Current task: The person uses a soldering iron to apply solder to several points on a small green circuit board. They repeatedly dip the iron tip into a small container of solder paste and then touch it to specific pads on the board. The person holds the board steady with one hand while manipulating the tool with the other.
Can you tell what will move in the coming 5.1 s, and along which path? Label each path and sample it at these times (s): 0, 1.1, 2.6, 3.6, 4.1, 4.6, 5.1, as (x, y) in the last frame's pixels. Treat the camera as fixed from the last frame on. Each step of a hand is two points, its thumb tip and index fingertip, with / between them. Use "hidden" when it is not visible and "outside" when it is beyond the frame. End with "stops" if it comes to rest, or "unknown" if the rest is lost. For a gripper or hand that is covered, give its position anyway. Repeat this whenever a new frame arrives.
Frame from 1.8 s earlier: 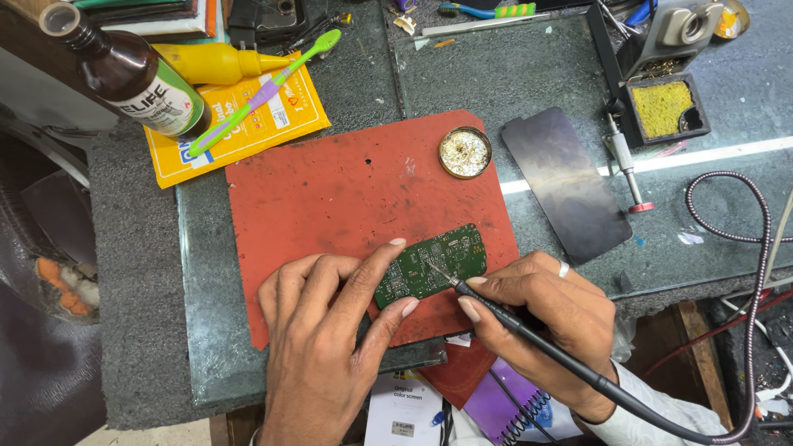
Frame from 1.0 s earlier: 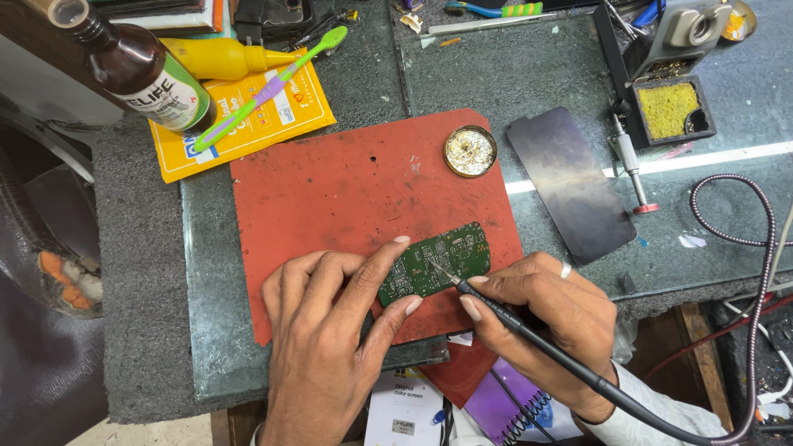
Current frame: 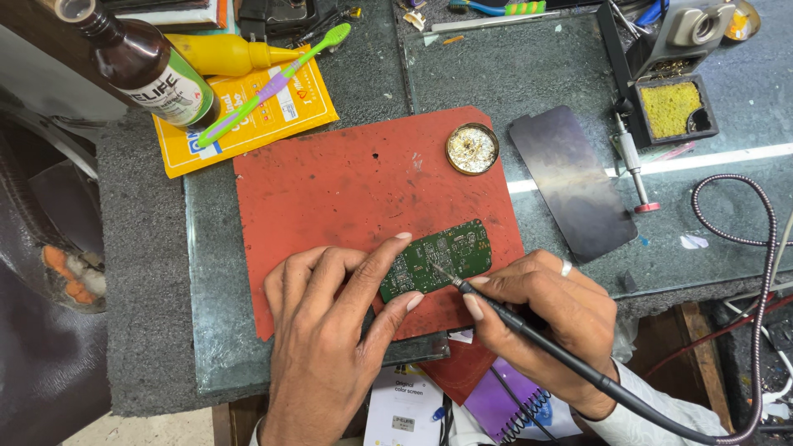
right hand: (471, 294)/(488, 284) (468, 295)/(485, 281) (470, 296)/(486, 289) (471, 300)/(489, 298) stops

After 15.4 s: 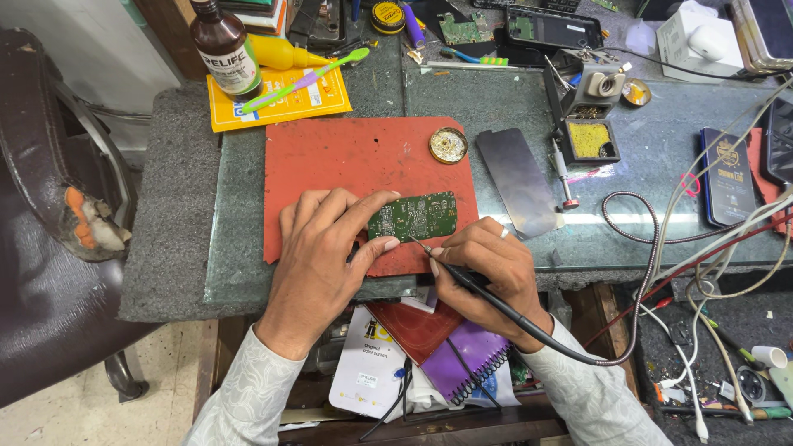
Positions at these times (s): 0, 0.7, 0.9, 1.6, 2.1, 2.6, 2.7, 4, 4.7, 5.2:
black soldering iron: (477, 289) (480, 287) (477, 287) (474, 287) (473, 286) (476, 287) (475, 288) (657, 220) (655, 235) (634, 233)
purple spiral notebook: (463, 361) (463, 361) (463, 361) (463, 361) (463, 361) (463, 361) (463, 361) (492, 349) (456, 383) hidden
left hand: (398, 246)/(394, 195) (396, 244)/(393, 194) (389, 239)/(393, 193) (388, 238)/(393, 193) (389, 237)/(394, 191) (389, 237)/(394, 191) (389, 238)/(394, 192) (493, 344)/(498, 316) (498, 325)/(484, 316) (500, 330)/(493, 283)
right hand: (436, 264)/(444, 259) (437, 263)/(445, 257) (434, 261)/(440, 255) (431, 263)/(440, 257) (431, 262)/(439, 257) (431, 263)/(439, 258) (431, 265)/(439, 259) (651, 171)/(630, 166) (647, 177)/(608, 163) (638, 181)/(589, 166)

